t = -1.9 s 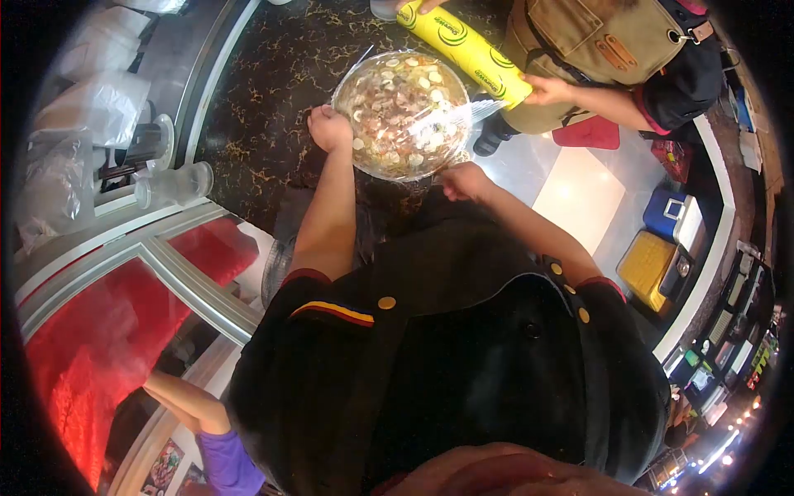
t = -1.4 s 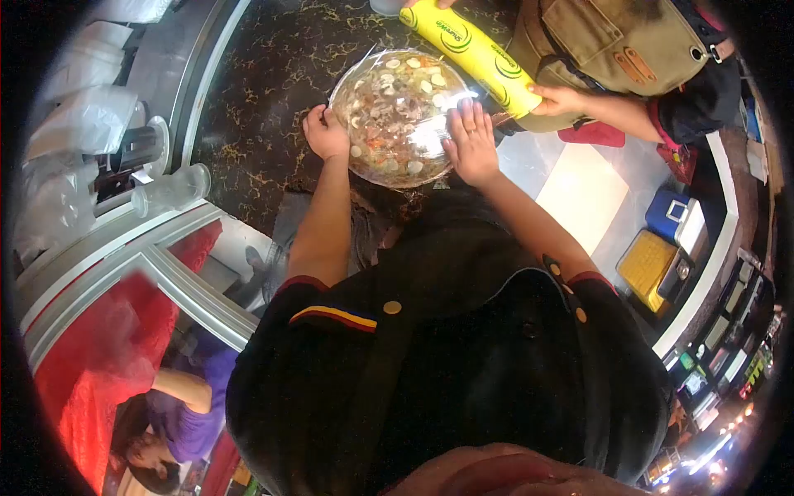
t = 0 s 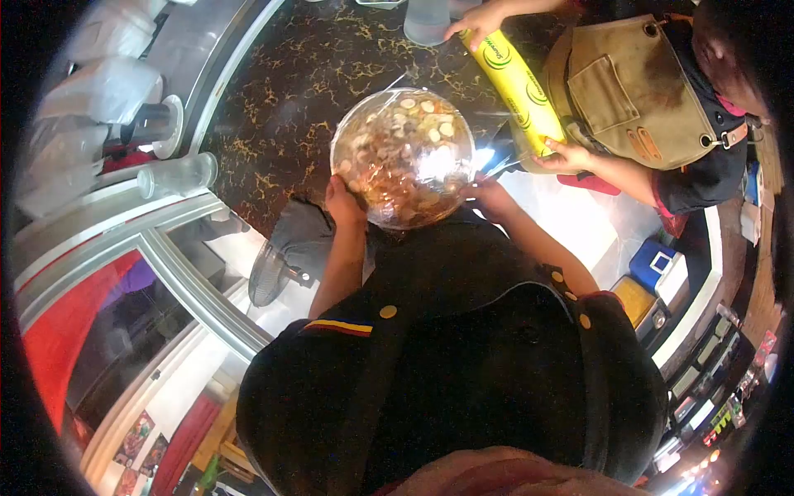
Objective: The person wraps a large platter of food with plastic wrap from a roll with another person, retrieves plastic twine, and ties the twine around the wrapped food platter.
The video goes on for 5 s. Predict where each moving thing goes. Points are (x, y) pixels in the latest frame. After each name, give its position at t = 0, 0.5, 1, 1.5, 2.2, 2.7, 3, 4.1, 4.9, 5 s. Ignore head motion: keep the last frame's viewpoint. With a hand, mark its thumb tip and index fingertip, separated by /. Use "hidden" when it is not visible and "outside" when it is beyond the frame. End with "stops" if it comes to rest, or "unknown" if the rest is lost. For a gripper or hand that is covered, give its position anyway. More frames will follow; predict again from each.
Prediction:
clear plastic wrap film: (440, 124) (455, 106) (450, 94) (459, 100) (476, 122) (480, 111) (474, 137) hidden hidden hidden
left hand: (334, 175)/(347, 168) (306, 181)/(308, 181) (428, 66)/(427, 69) (451, 95)/(446, 74) (476, 118)/(448, 88) (475, 119)/(448, 86) (473, 120)/(448, 86) (443, 86)/(427, 91) (324, 157)/(320, 157) (334, 169)/(337, 170)
right hand: (461, 190)/(455, 174) (489, 156)/(492, 156) (439, 62)/(438, 63) (452, 60)/(448, 52) (464, 76)/(470, 67) (492, 74)/(487, 66) (493, 124)/(491, 111) (465, 183)/(457, 182) (475, 141)/(482, 138) (456, 118)/(458, 114)

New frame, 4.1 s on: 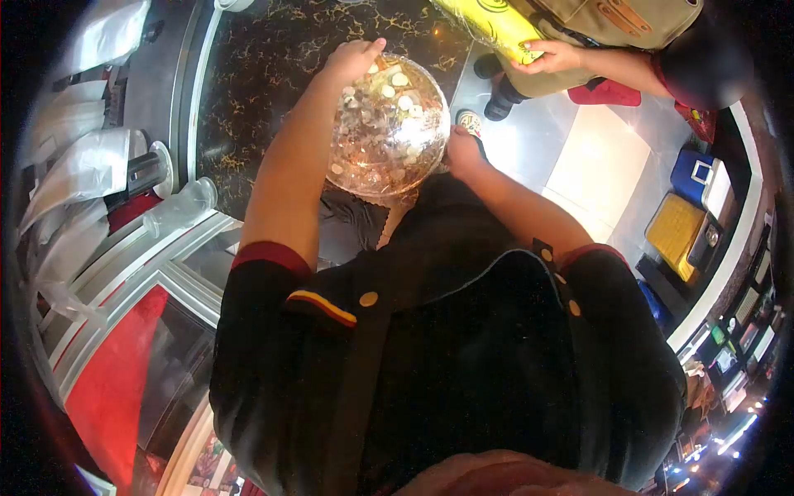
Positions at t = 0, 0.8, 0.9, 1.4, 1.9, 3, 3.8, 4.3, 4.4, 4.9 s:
clear plastic wrap film: hidden hidden hidden hidden hidden (452, 36) (427, 41) (382, 120) (373, 135) (369, 156)
left hand: (381, 38)/(373, 49) (295, 147)/(294, 148) (307, 155)/(313, 156) (313, 94)/(329, 103) (323, 91)/(323, 95) (418, 4)/(422, 13) outside/(367, 1) (286, 131)/(289, 136) (278, 157)/(284, 159) (283, 203)/(289, 203)
right hand: (447, 127)/(439, 129) (432, 78)/(442, 74) (404, 62)/(409, 59) (455, 73)/(443, 81) (456, 74)/(452, 84) (483, 31)/(479, 30) (461, 67)/(458, 70) (412, 221)/(425, 219) (403, 237)/(414, 233) (403, 259)/(392, 251)

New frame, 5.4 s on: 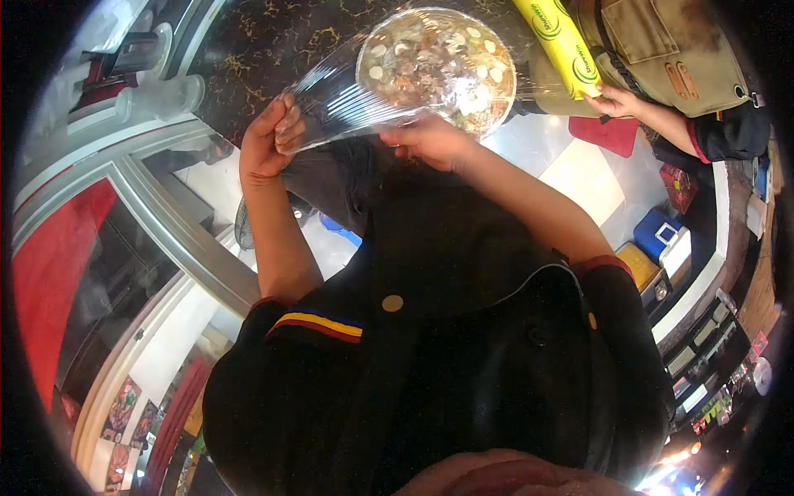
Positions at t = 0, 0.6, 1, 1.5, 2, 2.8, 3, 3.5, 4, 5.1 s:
round foil platter of food: (435, 74) (435, 74) (436, 78) (438, 77) (479, 76) (423, 63) (432, 61) (433, 63) (434, 55) (434, 55)
clear plastic wrap film: (378, 87) (416, 88) (444, 71) (460, 60) (491, 63) hidden hidden hidden hidden (478, 44)
left hand: (277, 102)/(287, 105) (321, 97)/(317, 103) (353, 63)/(349, 66) (360, 55)/(364, 55) (363, 36)/(375, 31) (313, 36)/(319, 33) (348, 19)/(350, 20) (350, 29)/(349, 26) (317, 59)/(315, 39) (356, 35)/(351, 41)
right hand: (383, 136)/(381, 135) (436, 172)/(437, 174) (456, 145)/(451, 141) (489, 124)/(484, 103) (534, 167)/(535, 135) (498, 126)/(495, 101) (491, 116)/(489, 98) (486, 97)/(491, 92) (571, 208)/(553, 207) (499, 122)/(496, 129)

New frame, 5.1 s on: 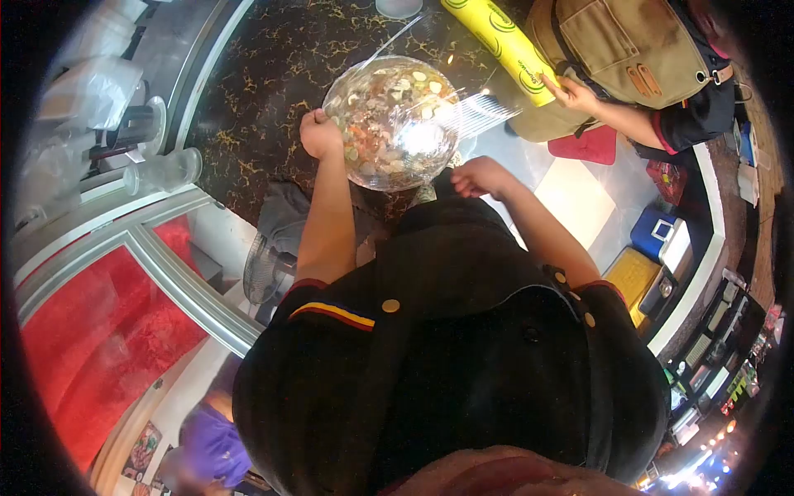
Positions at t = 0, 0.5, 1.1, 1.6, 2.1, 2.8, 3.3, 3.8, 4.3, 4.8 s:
clear plastic wrap film: (428, 99) (435, 67) (442, 56) (448, 57) (461, 57) (467, 72) (477, 83) (477, 94) (457, 102) hidden
left hand: (321, 110)/(318, 114) (306, 101)/(303, 103) (427, 18)/(423, 23) (432, 26)/(411, 10) (457, 59)/(450, 36) (472, 76)/(444, 41) (472, 77)/(446, 41) unknown
right hand: (455, 170)/(456, 175) (479, 133)/(477, 151) (439, 13)/(436, 15) (443, 10)/(440, 4) outside (460, 29)/(454, 20) (501, 65)/(498, 58) (493, 68)/(493, 60) (477, 109)/(477, 102) (449, 137)/(448, 141)

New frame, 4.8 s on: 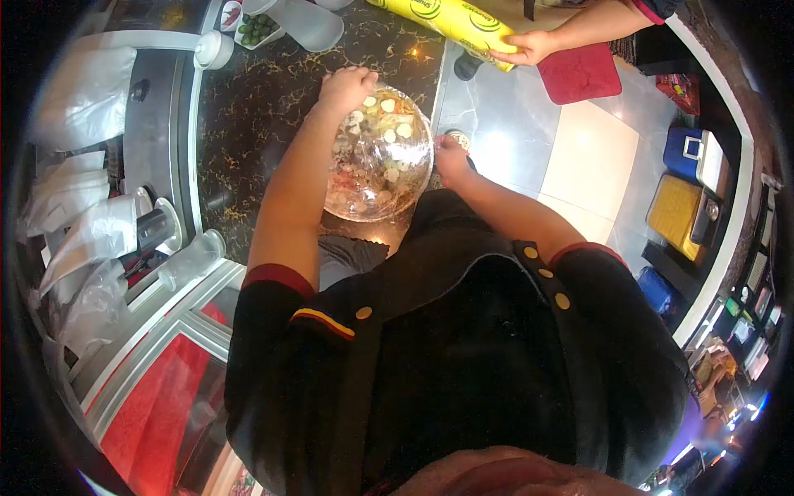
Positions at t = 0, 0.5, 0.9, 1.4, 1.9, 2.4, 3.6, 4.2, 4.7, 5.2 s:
round foil platter of food: (372, 153) (371, 153) (365, 154) (355, 161) (359, 157) (351, 173) (352, 166) (354, 176) (369, 176) (369, 176)
left hand: (375, 76)/(368, 73) (362, 67)/(352, 85) (287, 100)/(285, 109) (374, 226)/(379, 223) (368, 225)/(372, 210) (329, 245)/(336, 227) (283, 177)/(292, 184) (376, 233)/(371, 234) (425, 244)/(419, 243) (594, 309)/(596, 305)
right hand: (428, 140)/(430, 143) (427, 172)/(419, 168) (412, 128)/(411, 137) (349, 75)/(358, 69) (311, 100)/(326, 103) (339, 97)/(342, 113) (294, 124)/(311, 120) (298, 193)/(286, 184) (417, 236)/(391, 244) (481, 146)/(462, 142)

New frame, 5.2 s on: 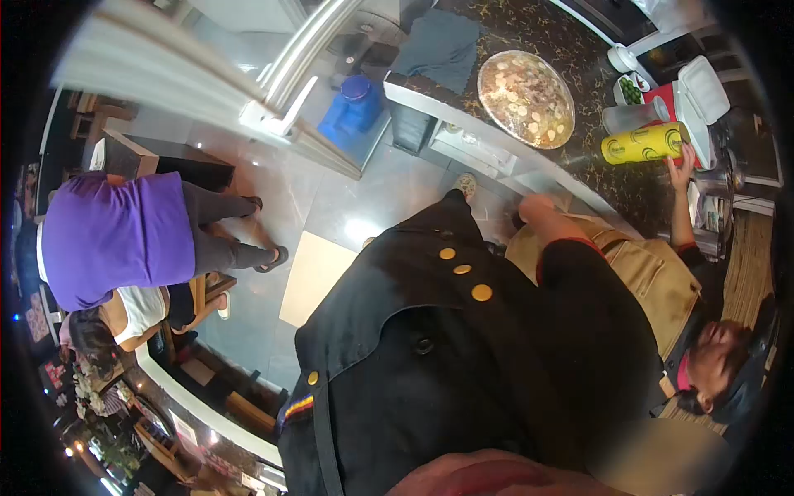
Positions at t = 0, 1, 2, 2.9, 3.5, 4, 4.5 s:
left hand: (332, 317)/(333, 320) (167, 150)/(173, 140) (145, 84)/(149, 81) outside outside outside outside
right hand: (523, 196)/(525, 183) (268, 162)/(278, 168) (266, 47)/(276, 45) unknown

